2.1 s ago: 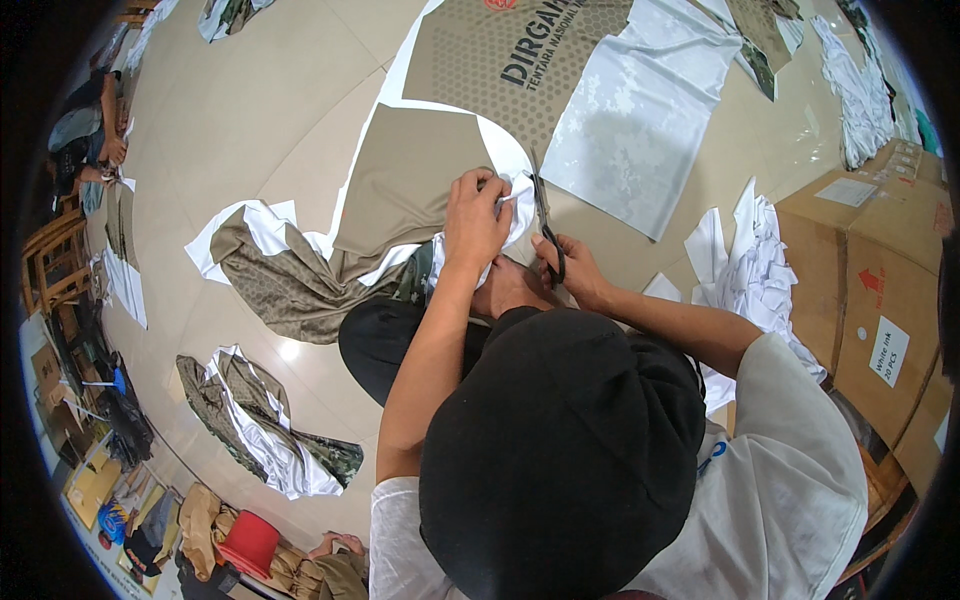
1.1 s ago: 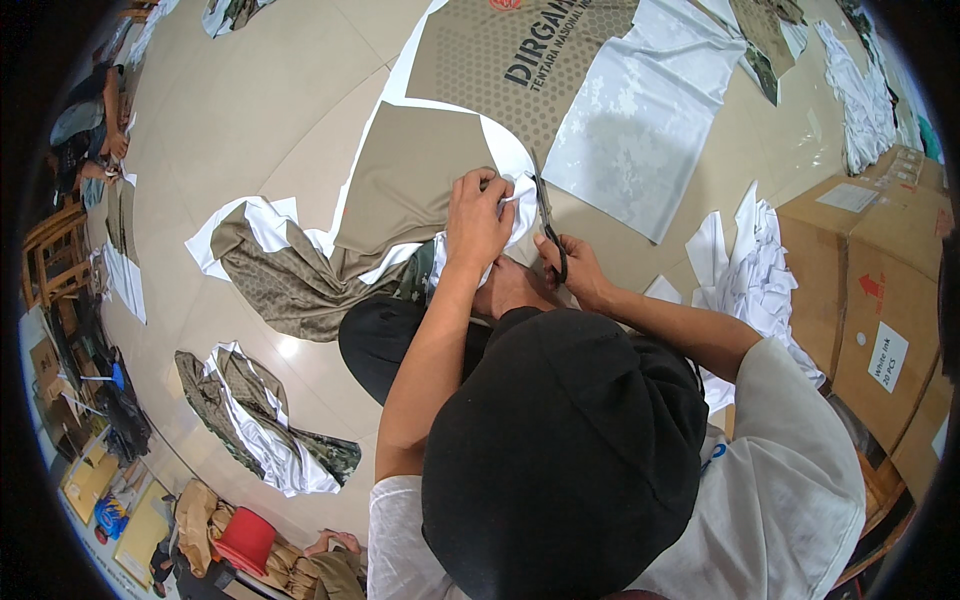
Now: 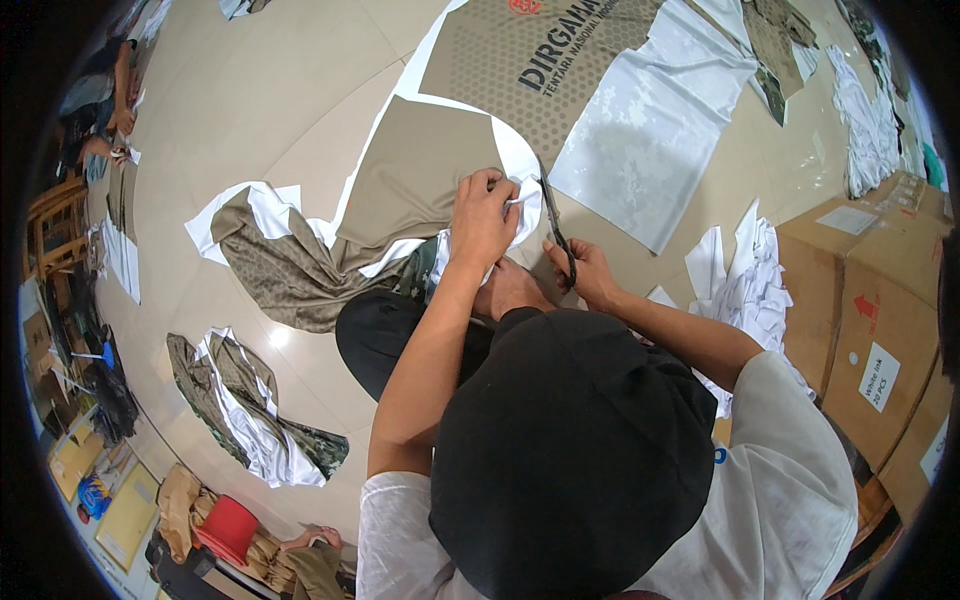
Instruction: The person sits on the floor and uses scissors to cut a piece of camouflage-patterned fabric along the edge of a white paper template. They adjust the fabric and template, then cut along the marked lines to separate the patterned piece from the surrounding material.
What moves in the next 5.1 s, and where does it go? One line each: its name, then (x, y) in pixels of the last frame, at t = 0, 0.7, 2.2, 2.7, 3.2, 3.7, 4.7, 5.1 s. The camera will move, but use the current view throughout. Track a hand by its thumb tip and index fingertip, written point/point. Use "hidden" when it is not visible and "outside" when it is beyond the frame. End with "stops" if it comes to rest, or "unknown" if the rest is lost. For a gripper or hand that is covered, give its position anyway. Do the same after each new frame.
black-handled scissors: (555, 228) (564, 214) (569, 195) (571, 190) (573, 189) (563, 169) (568, 166) (570, 163)
right hand: (547, 241)/(557, 263) (558, 233)/(571, 251) (568, 213)/(585, 228) (572, 213)/(589, 226) (577, 211)/(595, 222) (567, 192)/(588, 203) (574, 188)/(594, 198) (577, 187)/(600, 194)

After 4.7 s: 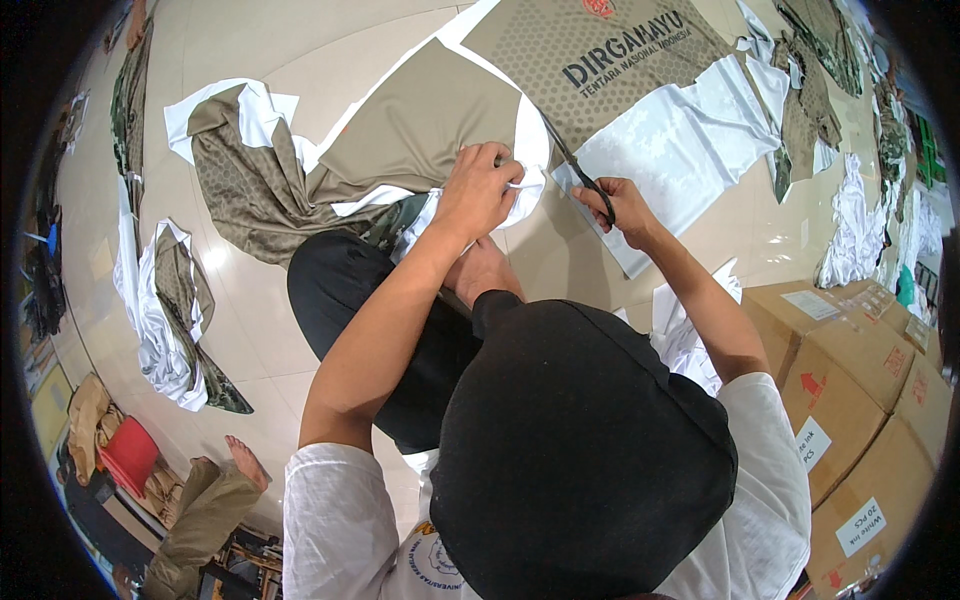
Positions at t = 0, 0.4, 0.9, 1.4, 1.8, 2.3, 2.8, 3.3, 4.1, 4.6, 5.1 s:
black-handled scissors: (576, 168) (578, 166) (573, 154) (572, 151) (572, 150) (574, 146) (566, 132) (565, 130) (564, 130) (557, 115) (555, 112)
right hand: (574, 191)/(589, 206) (578, 191)/(596, 205) (574, 173)/(589, 188) (572, 170)/(591, 184) (573, 171)/(593, 184) (576, 166)/(595, 180) (568, 148)/(586, 161) (568, 150)/(587, 160) (570, 151)/(587, 161) (558, 131)/(579, 144) (556, 130)/(580, 141)

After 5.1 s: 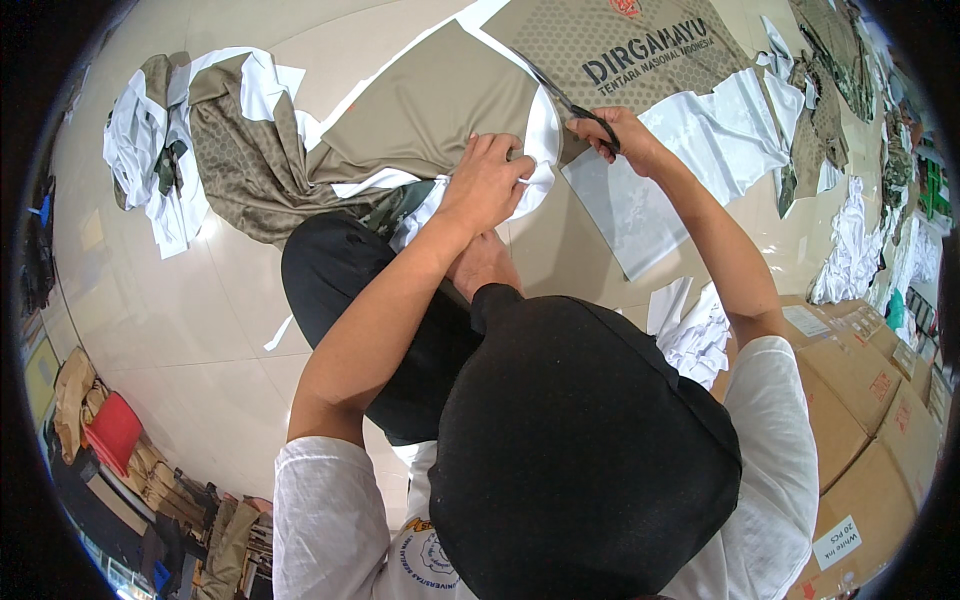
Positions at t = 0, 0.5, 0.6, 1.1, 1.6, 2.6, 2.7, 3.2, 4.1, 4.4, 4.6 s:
black-handled scissors: (570, 106) (569, 106) (569, 107) (561, 95) (560, 94) (549, 79) (549, 77) (546, 75) (532, 64) stops
right hand: (570, 125)/(592, 138) (570, 129)/(589, 139) (571, 130)/(590, 139) (564, 113)/(586, 128) (563, 114)/(586, 125) (553, 98)/(570, 113) (552, 97)/(568, 112) (548, 93)/(571, 105) (536, 82)/(556, 97) stops

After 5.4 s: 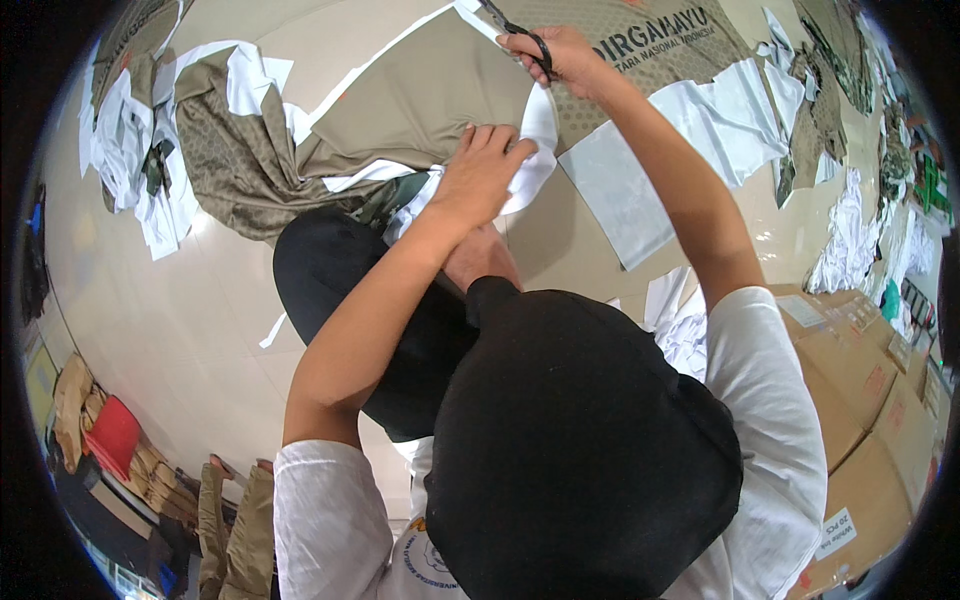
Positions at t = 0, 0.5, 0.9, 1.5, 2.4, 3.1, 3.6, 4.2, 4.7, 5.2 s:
black-handled scissors: (510, 28) (645, 158) (577, 148) (583, 103) (435, 116) hidden hidden (601, 48) (584, 105) (603, 191)
khaki and white fabric panel printed DIRGAHAYU: (660, 82) (660, 82) (652, 88) (390, 66) (285, 77) outside hidden (387, 17) (388, 54) (410, 46)
khaki camouflage fabric with white borders: (345, 150) (235, 185) (212, 209) stops
left hand: (512, 177)/(528, 153) (209, 182)/(208, 160) (487, 173)/(466, 174) (231, 80)/(195, 77) (259, 179)/(249, 197) outside unknown
right hand: (503, 44)/(524, 60) (623, 188)/(643, 193) (563, 187)/(573, 184) (556, 136)/(569, 140) (447, 160)/(455, 147) unknown

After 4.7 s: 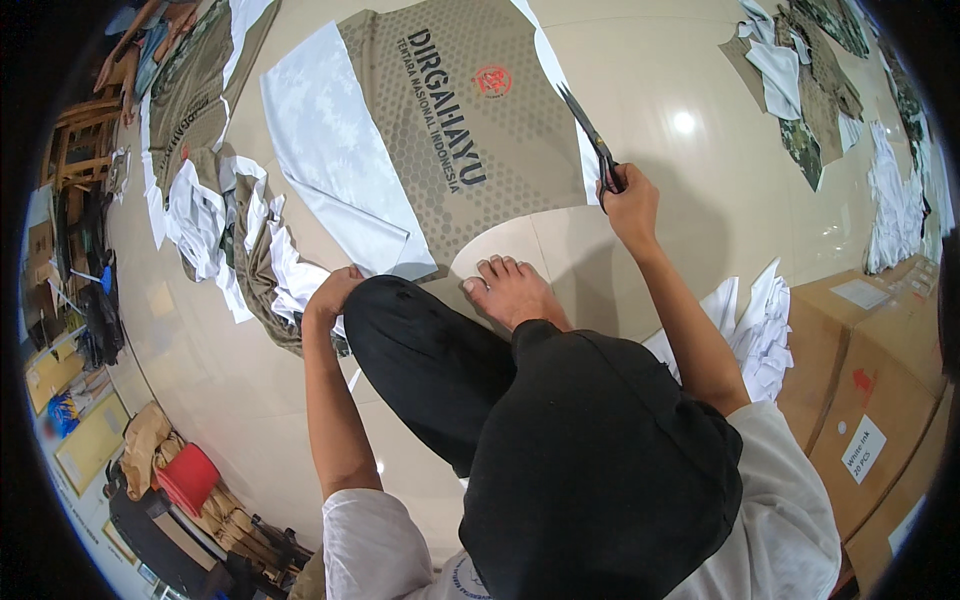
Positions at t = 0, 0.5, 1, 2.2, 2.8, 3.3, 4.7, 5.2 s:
black-handled scissors: (597, 144) (635, 221) (628, 281) (617, 250) (615, 251) (614, 252) (616, 240) (615, 240)
khaki and white fabric panel printed DIRGAHAYU: (413, 135) (424, 127) (429, 123) (437, 127) stops
left hand: (370, 278)/(363, 285) (522, 207)/(526, 187) (577, 212)/(582, 184) (537, 179)/(531, 158) (535, 180)/(530, 158) (595, 213)/(591, 196) (598, 210)/(604, 201) (597, 211)/(604, 200)
right hand: (605, 181)/(613, 177) (620, 248)/(626, 259) (614, 321)/(620, 323) (609, 274)/(620, 292) (607, 274)/(615, 291) (606, 278)/(613, 292) (607, 264)/(614, 278) (606, 263)/(614, 279)

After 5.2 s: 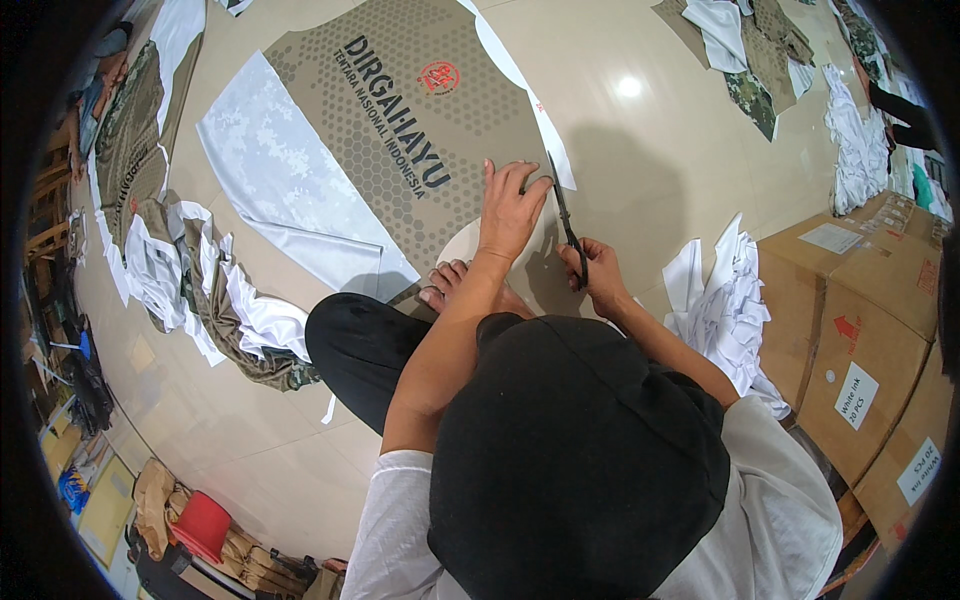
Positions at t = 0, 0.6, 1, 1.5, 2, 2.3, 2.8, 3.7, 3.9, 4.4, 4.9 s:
black-handled scissors: (566, 220) (566, 223) (566, 224) (565, 210) (564, 208) (565, 209) (565, 210) (562, 195) (562, 195) (559, 180) (559, 181)
right hand: (559, 246)/(571, 260) (561, 249)/(571, 264) (562, 252)/(571, 264) (560, 236)/(570, 249) (557, 233)/(569, 244) (557, 233)/(569, 245) (560, 236)/(572, 248) (557, 218)/(567, 229) (557, 220)/(567, 230) (554, 202)/(564, 214) (553, 205)/(565, 216)

